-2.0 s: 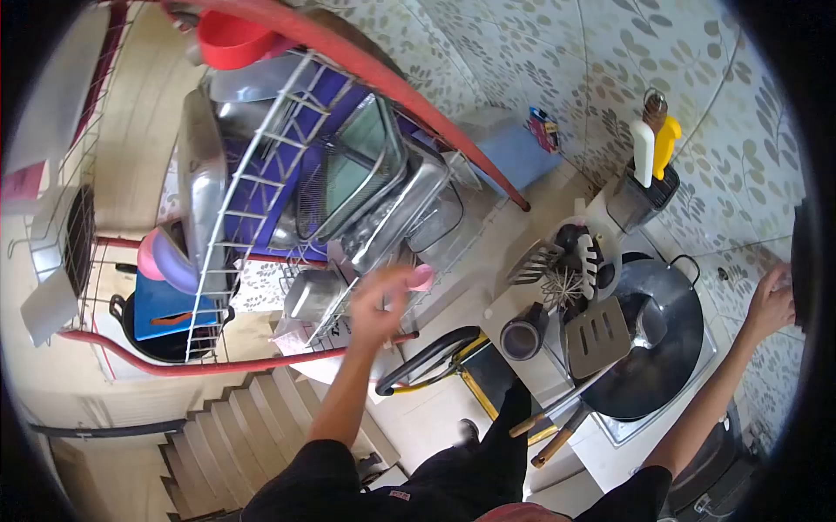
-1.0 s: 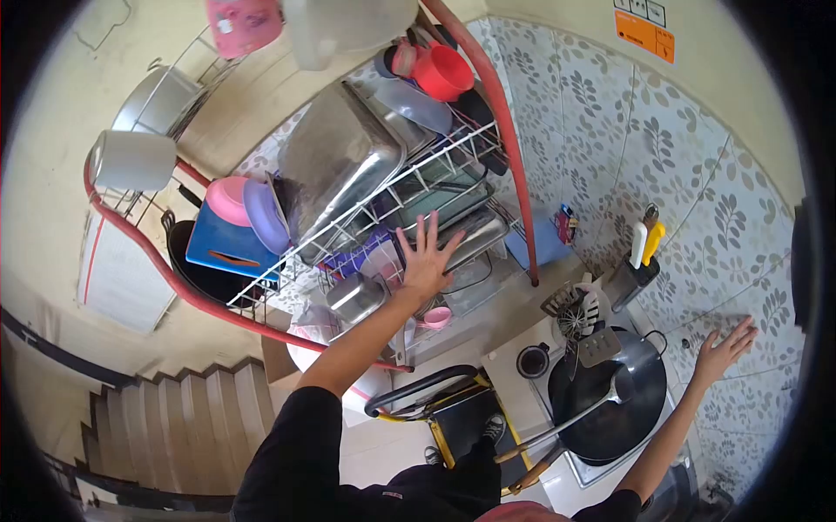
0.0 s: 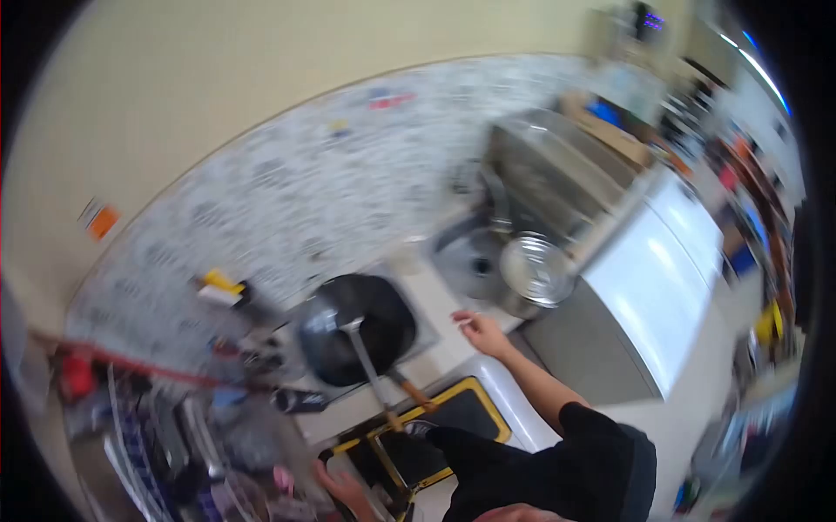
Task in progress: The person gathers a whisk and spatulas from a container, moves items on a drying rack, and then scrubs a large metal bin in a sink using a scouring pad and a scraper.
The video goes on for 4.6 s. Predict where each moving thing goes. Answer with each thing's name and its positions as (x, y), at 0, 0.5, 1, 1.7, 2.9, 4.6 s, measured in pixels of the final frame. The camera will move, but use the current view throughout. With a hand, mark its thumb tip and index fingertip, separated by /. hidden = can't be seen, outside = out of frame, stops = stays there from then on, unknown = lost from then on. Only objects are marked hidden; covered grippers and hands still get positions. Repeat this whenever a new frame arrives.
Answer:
left hand: (338, 472)/(318, 463) (470, 481)/(471, 479) (564, 465)/(561, 470) (707, 373)/(703, 374) (726, 304)/(725, 307) unknown
right hand: (464, 327)/(455, 316) (603, 480)/(602, 482) (625, 449)/(620, 446) (684, 464)/(682, 462) (752, 354)/(750, 353) unknown

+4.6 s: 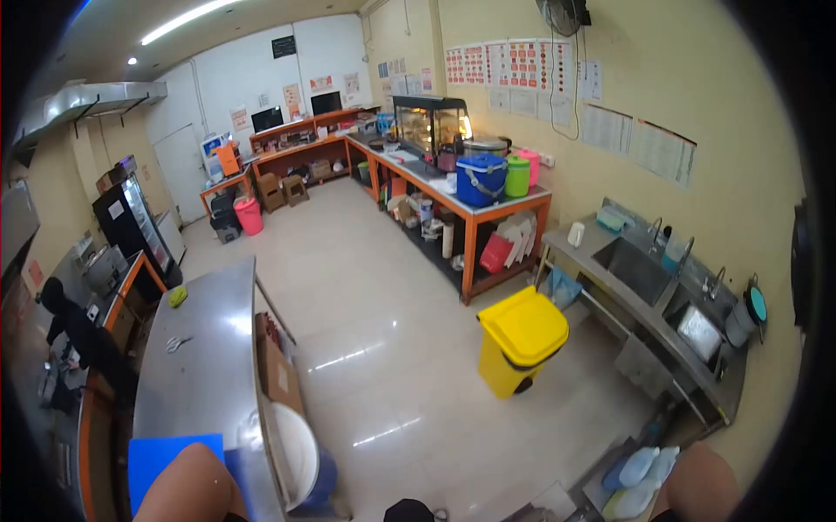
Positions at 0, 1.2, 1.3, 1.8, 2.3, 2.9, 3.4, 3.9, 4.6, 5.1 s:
large rectangular steel bin: (699, 333) (699, 333) (699, 333) (699, 333) (699, 333) (699, 333) (692, 334) (692, 317) (697, 326) (696, 326)

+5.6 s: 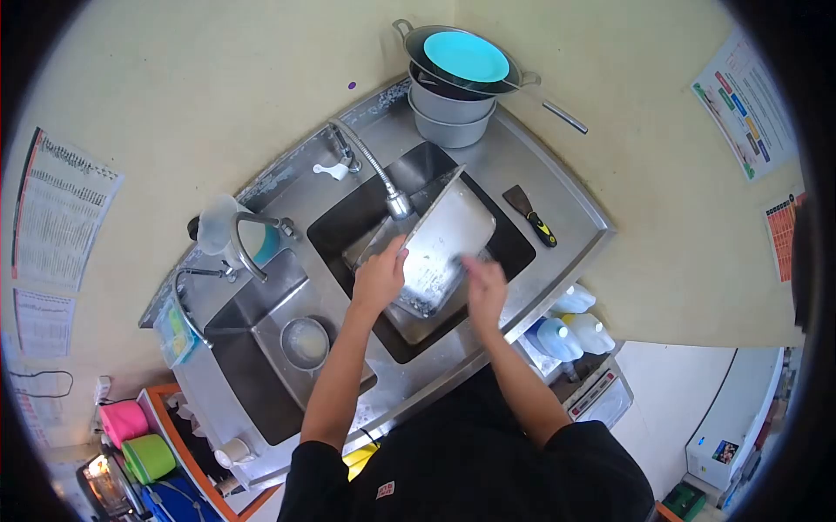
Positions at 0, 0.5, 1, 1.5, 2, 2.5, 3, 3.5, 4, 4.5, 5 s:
large rectangular steel bin: (431, 245) (428, 237) (429, 235) (424, 226) (421, 230) (411, 240) (422, 243) (434, 246) (426, 253) (427, 253) (437, 263)
steel wool scouring pad: (465, 264) (417, 276) (416, 241) (374, 290) (472, 204) (442, 164) (426, 174) (422, 195) (418, 213) (481, 187) (517, 262)
left hand: (404, 253)/(403, 238) (397, 241)/(396, 227) (390, 237)/(390, 223) (382, 230)/(384, 218) (377, 226)/(379, 213) (381, 225)/(382, 216) (387, 231)/(380, 240) (399, 239)/(385, 252) (398, 254)/(376, 254) (401, 252)/(378, 270) (434, 307)/(431, 296)
right hand: (473, 272)/(470, 259) (429, 284)/(418, 274) (423, 267)/(411, 258) (391, 297)/(375, 293) (479, 210)/(478, 200) (450, 171)/(441, 160) (438, 177)/(423, 169) (440, 200)/(420, 196) (436, 219)/(418, 211) (489, 194)/(484, 182) (516, 265)/(513, 253)

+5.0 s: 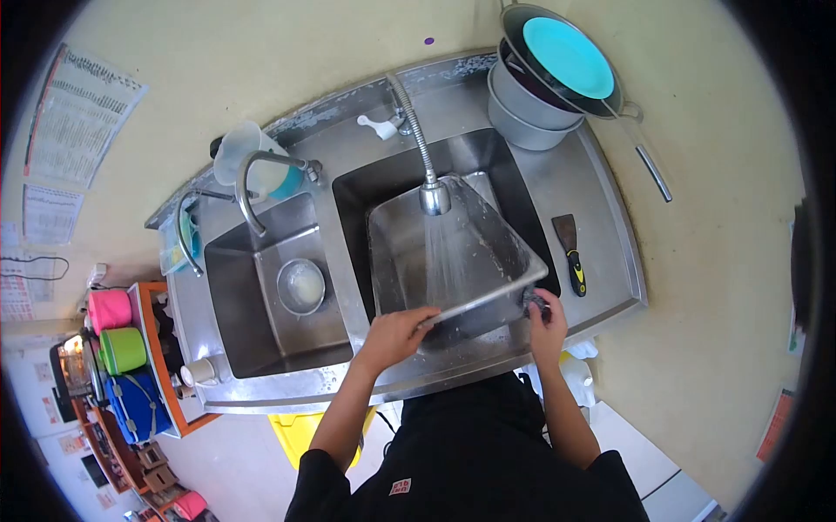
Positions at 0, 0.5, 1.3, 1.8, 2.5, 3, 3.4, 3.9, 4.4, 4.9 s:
large rectangular steel bin: (457, 264) (422, 260) (409, 251) (408, 253) (416, 261) (424, 254) (426, 252) (422, 252) (423, 254) (426, 247)
steel wool scouring pad: (537, 304) (443, 250) (493, 302) (487, 232) (504, 278) (492, 311) (489, 315) (501, 266) (514, 254) (453, 244)
left hand: (430, 322)/(432, 310) (421, 328)/(414, 313) (408, 330)/(409, 333) (407, 330)/(407, 331) (414, 334)/(408, 331) (422, 331)/(417, 322) (423, 330)/(418, 324) (422, 327)/(418, 325) (424, 327)/(420, 327) (413, 254)/(415, 248)
right hand: (534, 306)/(537, 292) (447, 240)/(445, 231) (490, 269)/(490, 268) (488, 227)/(491, 228) (505, 290)/(503, 290) (487, 302)/(484, 303) (491, 307)/(494, 309) (501, 258)/(499, 260) (517, 253)/(508, 251) (452, 239)/(451, 229)

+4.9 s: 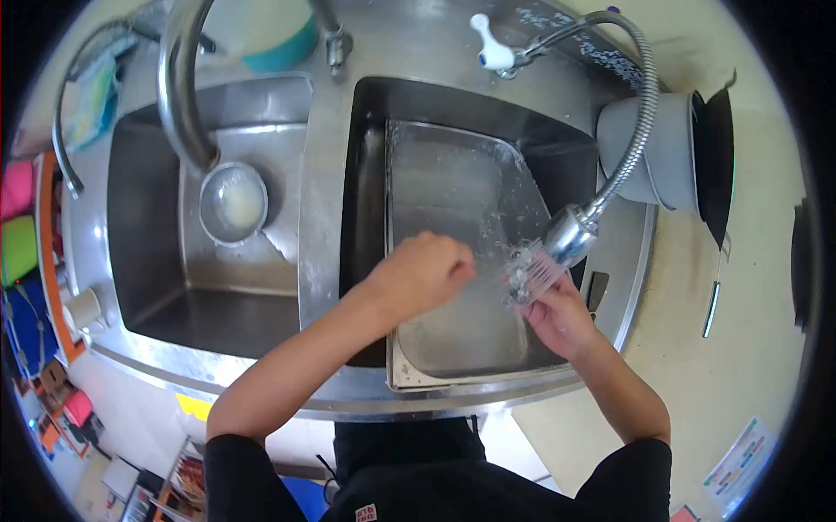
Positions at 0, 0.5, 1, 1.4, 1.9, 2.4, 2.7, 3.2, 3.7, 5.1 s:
large rectangular steel bin: (473, 258) (473, 258) (481, 260) (509, 321) (596, 422) (480, 466) (394, 420) (329, 306) (326, 284) (338, 279)
steel wool scouring pad: (521, 278) (549, 303) (496, 379) (671, 301) hidden outside (615, 495) (586, 358) (384, 328) (394, 177)
white tap handle: (491, 48) (522, 61) (501, 57) stops
left hand: (466, 270)/(467, 258) (537, 35)/(540, 47) (383, 217)/(374, 207) (319, 288)/(337, 262) (335, 246)/(342, 235) (229, 333)/(238, 324) (175, 377)/(178, 363) (181, 370)/(178, 359) (170, 344)/(147, 303) (191, 361)/(161, 310)
right hand: (530, 278)/(521, 251) (558, 310)/(556, 273) (480, 384)/(499, 366) (648, 294)/(654, 293) unknown

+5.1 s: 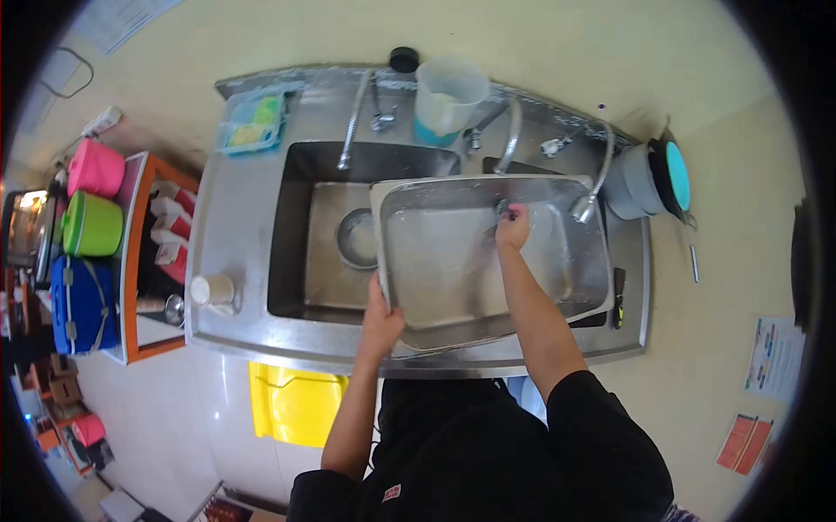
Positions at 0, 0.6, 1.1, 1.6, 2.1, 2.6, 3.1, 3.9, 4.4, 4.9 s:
large rectangular steel bin: (490, 258) (497, 251) (500, 251) (497, 250) (505, 251) (501, 251) (501, 251) (506, 251) (508, 259) (497, 261)
steel wool scouring pad: (506, 211) (489, 195) (427, 177) (486, 190) (464, 196) (396, 212) (459, 205) (460, 196) (431, 178) (540, 220)
left hand: (394, 307)/(380, 266) (397, 214)/(387, 168) (406, 230)/(396, 184) (403, 231)/(390, 193) (402, 234)/(386, 200) (394, 233)/(383, 197) (394, 248)/(384, 211) (397, 239)/(386, 203) (402, 240)/(392, 201) (392, 247)/(389, 209)
right hand: (504, 211)/(512, 207) (483, 193)/(489, 188) (430, 179)/(432, 175) (482, 185)/(484, 186) (460, 193)/(461, 194) (402, 212)/(402, 212) (459, 208)/(461, 207) (458, 197)/(461, 196) (455, 189)/(445, 173) (542, 224)/(541, 217)

